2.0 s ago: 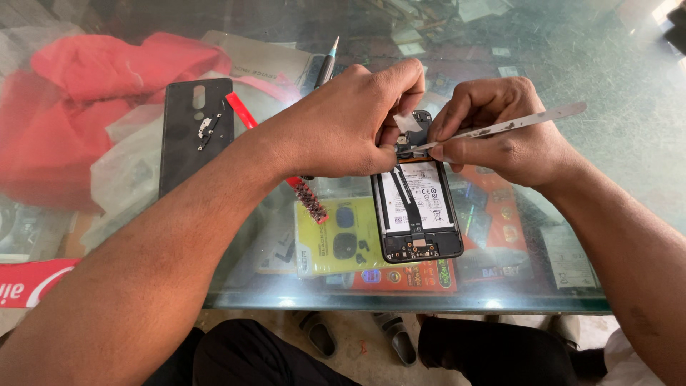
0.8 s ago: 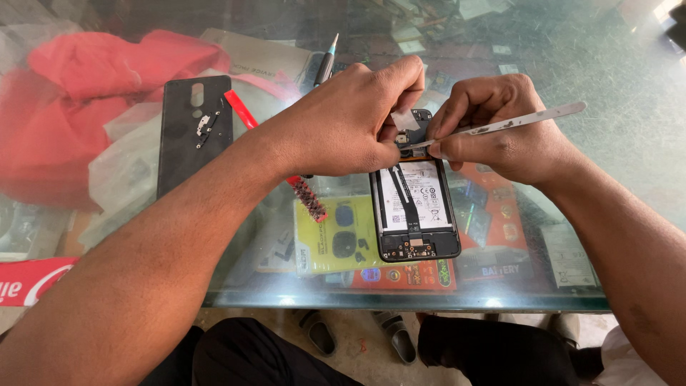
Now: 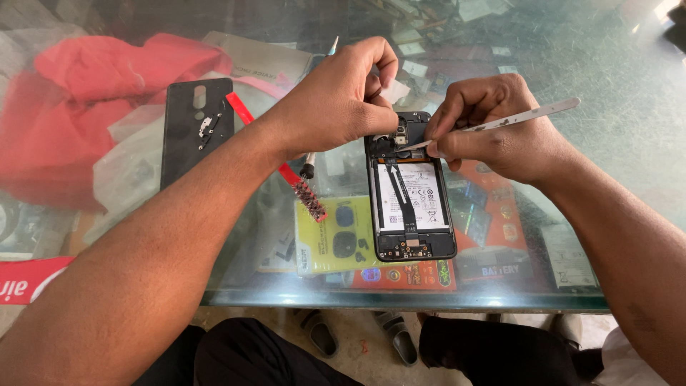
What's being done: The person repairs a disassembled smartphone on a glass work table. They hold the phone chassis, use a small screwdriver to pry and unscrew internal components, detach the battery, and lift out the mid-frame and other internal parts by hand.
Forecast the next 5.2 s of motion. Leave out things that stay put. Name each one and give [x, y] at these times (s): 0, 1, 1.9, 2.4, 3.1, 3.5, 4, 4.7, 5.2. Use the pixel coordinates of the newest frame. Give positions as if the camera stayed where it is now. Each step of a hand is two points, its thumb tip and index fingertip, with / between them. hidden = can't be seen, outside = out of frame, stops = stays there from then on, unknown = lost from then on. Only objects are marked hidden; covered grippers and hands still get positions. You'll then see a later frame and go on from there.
metal tweezers: [493, 124] [488, 124] [485, 128] [529, 91] [521, 99] [517, 99] [512, 106] [510, 109] [507, 111]
small piece of white tape: [394, 92] [401, 104] [388, 84] [428, 59] [436, 90] [435, 106] [426, 112] [425, 118] [420, 123]
left hand: [387, 119]/[379, 90] [380, 141]/[389, 100] [387, 112]/[370, 85] [406, 95]/[411, 64] [420, 105]/[418, 89] [427, 121]/[411, 118] [423, 116]/[406, 109] [427, 124]/[404, 116] [416, 133]/[403, 124]
right hand: [436, 144]/[445, 141] [433, 143]/[442, 138] [429, 145]/[440, 141] [478, 69]/[452, 92] [449, 100]/[486, 93] [450, 105]/[482, 96] [439, 117]/[473, 104] [438, 126]/[473, 107] [437, 125]/[478, 109]

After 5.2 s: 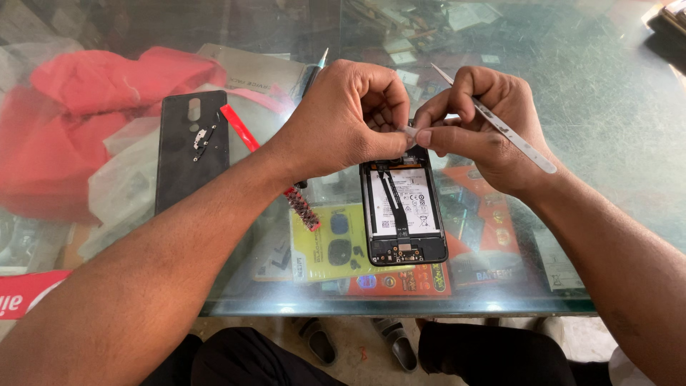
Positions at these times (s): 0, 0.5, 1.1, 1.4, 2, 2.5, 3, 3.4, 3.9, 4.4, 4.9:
metal tweezers: [494, 120] [510, 109] [503, 112] [498, 115] [503, 101] [505, 102] [500, 103] [500, 102] [512, 91] [503, 93] [485, 102]
small piece of white tape: [411, 133] [421, 115] [412, 113] [404, 115] [164, 67] [176, 109] [179, 114] [179, 116] stops
left hand: [407, 142]/[394, 134] [395, 127]/[396, 94] [411, 127]/[403, 127] [401, 129]/[386, 133] [154, 69]/[152, 67] [147, 103]/[159, 110] [163, 110]/[160, 114] [162, 99]/[168, 99] [233, 68]/[231, 68] [362, 123]/[372, 121] [367, 139]/[374, 121]
right hand: [427, 134]/[466, 119] [440, 111]/[485, 103] [429, 118]/[474, 108] [426, 125]/[469, 114] [437, 106]/[470, 106] [437, 103]/[471, 105] [434, 107]/[469, 109] [433, 108]/[469, 109] [490, 55]/[431, 90] [464, 86]/[440, 86] [428, 125]/[426, 122]

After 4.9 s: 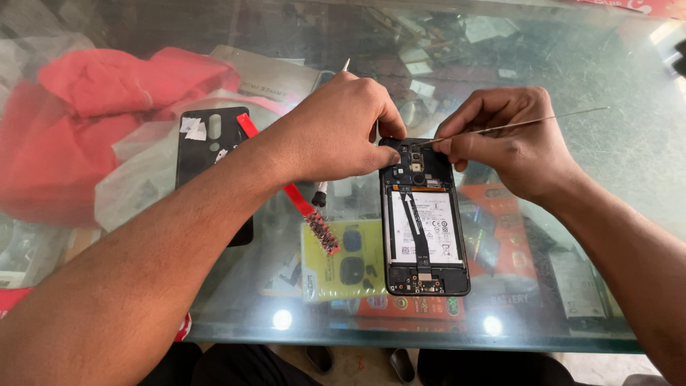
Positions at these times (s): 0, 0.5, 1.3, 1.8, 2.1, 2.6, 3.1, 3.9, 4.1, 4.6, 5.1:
metal tweezers: [514, 124] [494, 147] [499, 161] [491, 182] [495, 176] [569, 122] [558, 127] [558, 125] [557, 125] [552, 126] [526, 144]
round fingerprint sensor with flex cable: [418, 179] [418, 179] [418, 179] [421, 179] [433, 176] [437, 175] [420, 179] [214, 143] [230, 150] [230, 150] hidden
left hand: [389, 156]/[396, 138] [390, 159]/[395, 142] [392, 161]/[397, 141] [393, 160]/[398, 142] [392, 161]/[397, 140] [396, 156]/[410, 142] [400, 174]/[396, 172] [197, 120]/[221, 105] [207, 128]/[232, 106] [213, 128]/[228, 112] [368, 126]/[373, 99]
right hand: [451, 144]/[450, 141] [439, 152]/[439, 147] [435, 160]/[435, 151] [433, 159]/[433, 153] [441, 155]/[444, 148] [511, 96]/[487, 100] [501, 102]/[478, 110] [498, 98]/[477, 109] [496, 100]/[477, 110] [493, 104]/[469, 111] [464, 130]/[455, 129]

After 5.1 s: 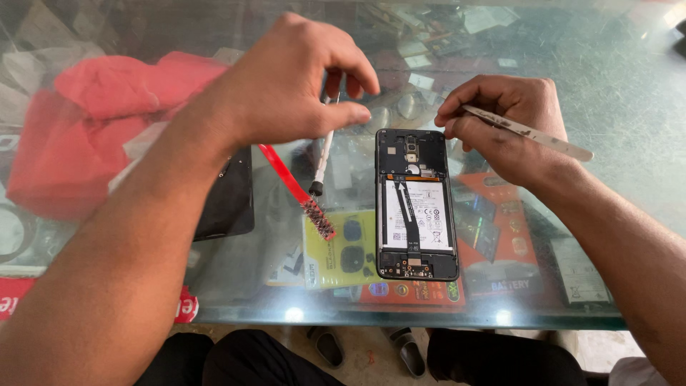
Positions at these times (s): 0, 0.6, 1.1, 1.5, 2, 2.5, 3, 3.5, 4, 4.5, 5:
metal tweezers: [517, 129] [517, 122] [543, 108] [532, 66] [478, 82] [440, 139] stops
white screwdriver with black cap: [326, 148] [326, 148] [326, 148] [326, 148] [326, 148] [326, 148] [316, 150] [411, 82] [478, 89] [476, 98] [475, 101]
red cleaning brush: [287, 178] [287, 178] [287, 178] [287, 178] [287, 178] [287, 178] [283, 184] [262, 188] stops
black and teal screwdriver: [332, 86] [332, 86] [332, 86] [332, 86] [332, 86] [332, 86] [327, 63] [312, 76] [297, 90] stops
left hand: [360, 117]/[365, 91] [379, 185]/[390, 136] [377, 179]/[384, 136] [379, 181]/[388, 133] [358, 92]/[361, 82] [331, 104]/[320, 93] [320, 124]/[302, 118] [362, 61]/[359, 61] [416, 133]/[411, 110] [399, 168]/[412, 152] [400, 168]/[412, 153]
right hand: [457, 118]/[448, 117] [460, 105]/[433, 104] [489, 104]/[470, 102] [462, 104]/[460, 102] [461, 127]/[489, 41] [436, 137]/[447, 113] [445, 128]/[448, 111] [446, 121]/[444, 73] [487, 90]/[489, 34] [469, 104]/[523, 40] [467, 106]/[525, 54]

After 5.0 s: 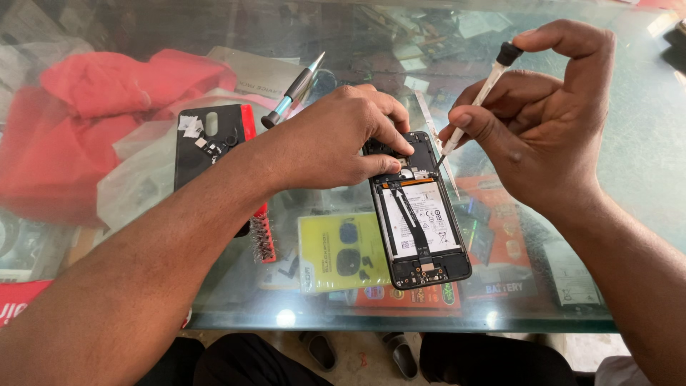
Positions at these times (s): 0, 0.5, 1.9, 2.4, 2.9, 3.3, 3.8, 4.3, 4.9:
white screwdriver with black cap: [475, 106] [477, 106] [462, 117] [465, 118] [470, 142] [458, 154] [439, 166] stops
right hand: [466, 110]/[524, 60] [467, 111]/[527, 61] [452, 140]/[495, 65] [452, 142]/[504, 65] [470, 126]/[490, 120] [460, 155]/[522, 156] [496, 140]/[531, 135] [499, 151]/[541, 141] [511, 135]/[534, 137]

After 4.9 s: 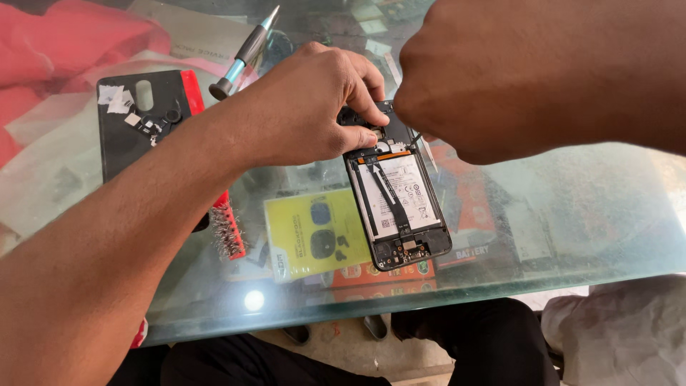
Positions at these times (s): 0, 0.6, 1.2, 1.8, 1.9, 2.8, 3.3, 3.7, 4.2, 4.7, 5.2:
white screwdriver with black cap: [417, 138] [418, 137] [418, 139] [418, 141] [420, 139] hidden hidden [412, 135] [477, 44] [478, 112] [477, 112]
right hand: [488, 102]/[514, 102] [482, 109]/[507, 100] [489, 108]/[516, 111] [487, 109]/[502, 107] [486, 114]/[496, 110] [493, 120]/[506, 114] [447, 141]/[499, 114] [473, 145]/[478, 131] [500, 61]/[492, 44] [487, 119]/[482, 110] [487, 117]/[481, 111]

